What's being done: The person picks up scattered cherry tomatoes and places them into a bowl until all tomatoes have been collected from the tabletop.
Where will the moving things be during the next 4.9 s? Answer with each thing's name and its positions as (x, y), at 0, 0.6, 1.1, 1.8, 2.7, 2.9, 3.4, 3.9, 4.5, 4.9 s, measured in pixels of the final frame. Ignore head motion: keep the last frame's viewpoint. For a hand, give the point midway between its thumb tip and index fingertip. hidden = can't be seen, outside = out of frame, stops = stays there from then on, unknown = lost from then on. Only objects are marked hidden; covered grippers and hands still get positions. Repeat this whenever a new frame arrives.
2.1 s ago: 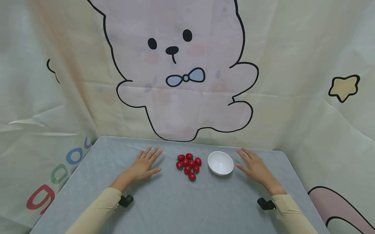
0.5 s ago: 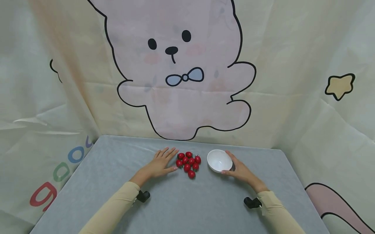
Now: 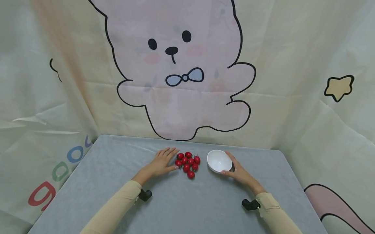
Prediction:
red cherry tomato: (178, 163) (179, 163) (179, 164) (179, 160) (191, 156) (195, 155) (206, 154) (215, 155) (223, 159) (223, 160)
left hand: (180, 160) (181, 164) (182, 165) (181, 162) (194, 157) (198, 156) (209, 155) (219, 156) (227, 160) (227, 161)

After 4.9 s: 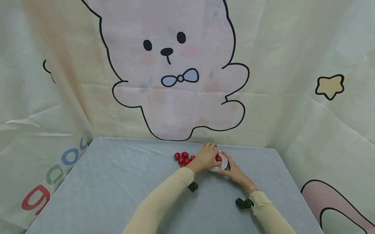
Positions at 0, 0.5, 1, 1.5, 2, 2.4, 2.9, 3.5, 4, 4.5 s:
red cherry tomato: (219, 159) (216, 161) (211, 165) stops
left hand: (222, 160) (221, 163) (218, 155) (201, 152) (185, 154) (181, 155) (180, 157) stops

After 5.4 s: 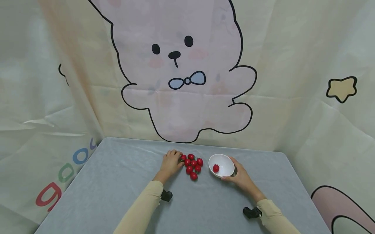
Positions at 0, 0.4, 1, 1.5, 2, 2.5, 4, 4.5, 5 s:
red cherry tomato: (216, 168) (217, 171) (216, 175) (223, 179) stops
red cherry tomato: (183, 158) (183, 158) (191, 160) (202, 167) (211, 170) (214, 171) (216, 174) stops
left hand: (185, 160) (185, 159) (193, 161) (205, 169) (213, 172) (216, 173) (215, 173) (213, 170) (205, 165)

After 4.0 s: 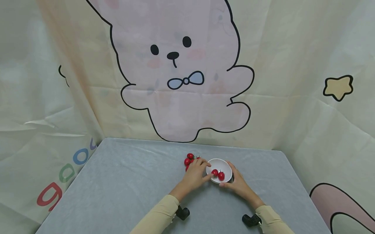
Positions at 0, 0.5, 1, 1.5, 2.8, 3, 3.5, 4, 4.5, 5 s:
red cherry tomato: (188, 169) (188, 169) (188, 169) (188, 169) (188, 169) (189, 169) (188, 168) (191, 168) (198, 168) (205, 168)
left hand: (214, 172) (212, 169) (204, 164) (192, 167) (191, 170) (191, 171) (191, 170) (194, 168) (201, 169) (208, 169)

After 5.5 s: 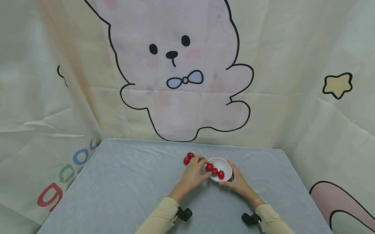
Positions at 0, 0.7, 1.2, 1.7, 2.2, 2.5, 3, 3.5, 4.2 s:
red cherry tomato: (209, 168) (215, 172) (214, 175) stops
left hand: (213, 169) (218, 173) (219, 174) (219, 174) (215, 170) (211, 167) (203, 162) (197, 160) (192, 160)

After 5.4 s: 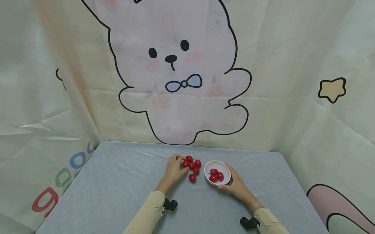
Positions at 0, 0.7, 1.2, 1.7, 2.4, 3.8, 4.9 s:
red cherry tomato: (186, 164) (186, 165) (186, 164) (185, 164) (185, 163) (194, 160) (203, 164)
left hand: (189, 165) (189, 165) (188, 165) (188, 165) (188, 164) (198, 160) (207, 165)

